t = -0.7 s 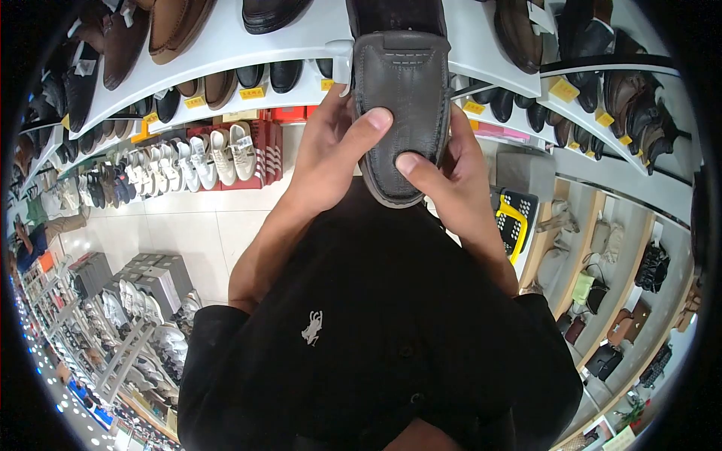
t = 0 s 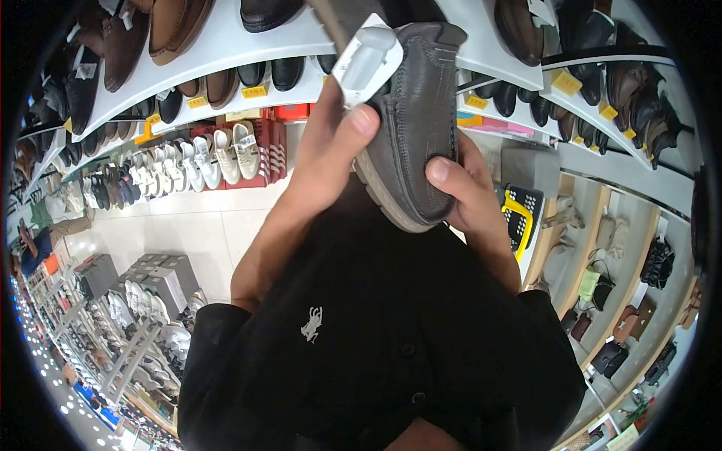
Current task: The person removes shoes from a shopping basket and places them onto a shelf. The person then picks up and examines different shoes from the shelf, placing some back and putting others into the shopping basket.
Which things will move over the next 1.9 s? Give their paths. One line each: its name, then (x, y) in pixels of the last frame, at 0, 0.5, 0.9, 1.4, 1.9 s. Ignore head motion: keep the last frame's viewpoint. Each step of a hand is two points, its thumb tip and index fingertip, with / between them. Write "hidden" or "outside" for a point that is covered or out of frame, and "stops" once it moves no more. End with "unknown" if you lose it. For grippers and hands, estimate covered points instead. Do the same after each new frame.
dark gray leather loafer with tag: (400, 104) (391, 120) (359, 106) (347, 99) (353, 88)
left hand: (372, 112)/(364, 72) (361, 117)/(390, 94) (387, 122)/(378, 91) (337, 103)/(349, 77) (312, 94)/(355, 64)
right hand: (424, 164)/(409, 113) (425, 194)/(398, 135) (424, 178)/(407, 126) (398, 179)/(403, 115) (398, 177)/(414, 95)

